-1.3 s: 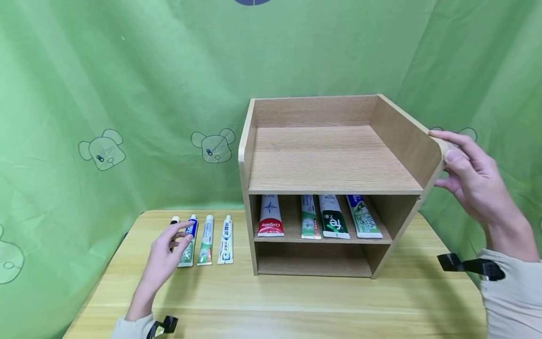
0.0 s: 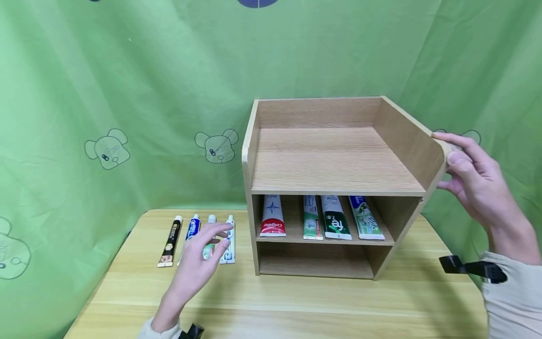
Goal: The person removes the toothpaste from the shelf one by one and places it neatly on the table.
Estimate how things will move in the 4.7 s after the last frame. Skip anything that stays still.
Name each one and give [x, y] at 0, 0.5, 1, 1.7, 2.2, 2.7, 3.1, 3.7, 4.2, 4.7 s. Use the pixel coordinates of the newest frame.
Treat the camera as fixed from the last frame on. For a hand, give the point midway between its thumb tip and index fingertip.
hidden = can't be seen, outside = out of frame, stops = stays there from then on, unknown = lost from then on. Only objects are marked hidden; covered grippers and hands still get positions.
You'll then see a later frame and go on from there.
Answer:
red and white Colgate toothpaste tube: [273, 206] [273, 206] [273, 206] [273, 206] [273, 203] [276, 203] [279, 203] [284, 206] [288, 211] [288, 216]
left hand: [245, 233] [266, 240] [281, 239] [302, 223] [297, 220] [304, 214] [306, 215] [305, 210] [309, 219] [305, 222]

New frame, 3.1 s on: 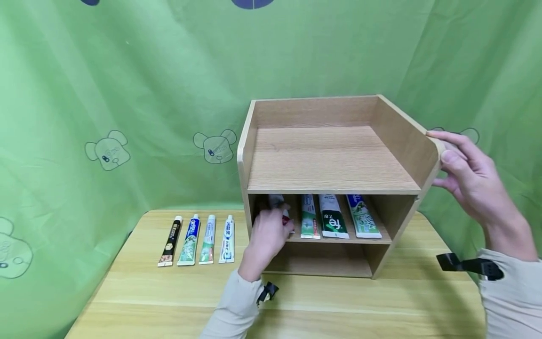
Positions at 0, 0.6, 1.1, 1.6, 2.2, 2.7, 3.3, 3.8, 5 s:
red and white Colgate toothpaste tube: [277, 202] [281, 206] [285, 210] [285, 215] [284, 225] [278, 234] [269, 245] [257, 252] [220, 266]
left hand: [304, 214] [303, 209] [306, 218] [302, 221] [301, 232] [292, 244] [280, 254] [270, 263] [233, 279]

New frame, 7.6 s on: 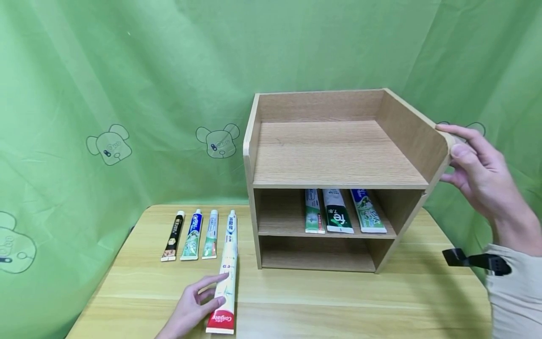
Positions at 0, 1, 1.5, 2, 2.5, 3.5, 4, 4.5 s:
red and white Colgate toothpaste tube: [225, 285] [226, 296] stops
left hand: [241, 285] [245, 293] [242, 296] [242, 292] [250, 280] [283, 258] [304, 243] [320, 227]

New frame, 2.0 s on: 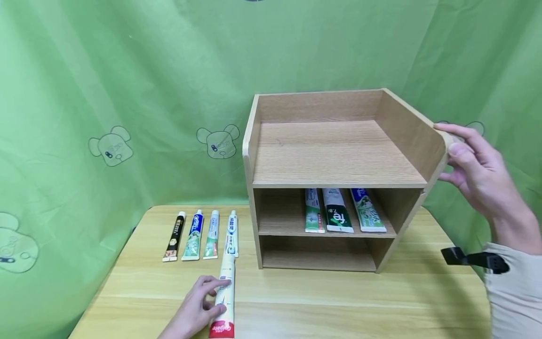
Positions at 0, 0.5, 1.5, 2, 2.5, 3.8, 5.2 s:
left hand: [243, 292] [251, 279] [283, 257] [304, 242] [320, 227] [336, 211] [324, 214]

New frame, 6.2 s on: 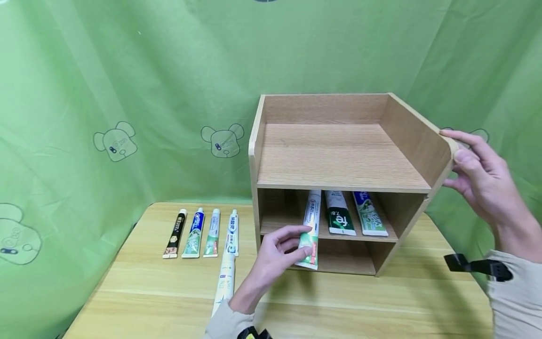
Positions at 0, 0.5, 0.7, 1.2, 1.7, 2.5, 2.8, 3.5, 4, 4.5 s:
white and mint green toothpaste tube: [311, 228] [305, 234] [302, 236] [296, 247] [288, 256] [266, 267] [255, 272] [229, 274] [213, 275] [204, 280]
left hand: [324, 238] [320, 247] [318, 250] [313, 261] [303, 270] [281, 285] [271, 287] [244, 285] [231, 287] [222, 290]

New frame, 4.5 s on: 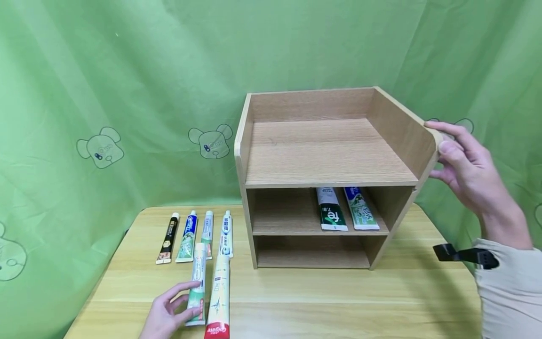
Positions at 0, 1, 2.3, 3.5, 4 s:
white and mint green toothpaste tube: [197, 283] [199, 295] [199, 300] [199, 294] [199, 294]
left hand: [217, 293] [217, 302] [216, 305] [229, 284] [249, 280]

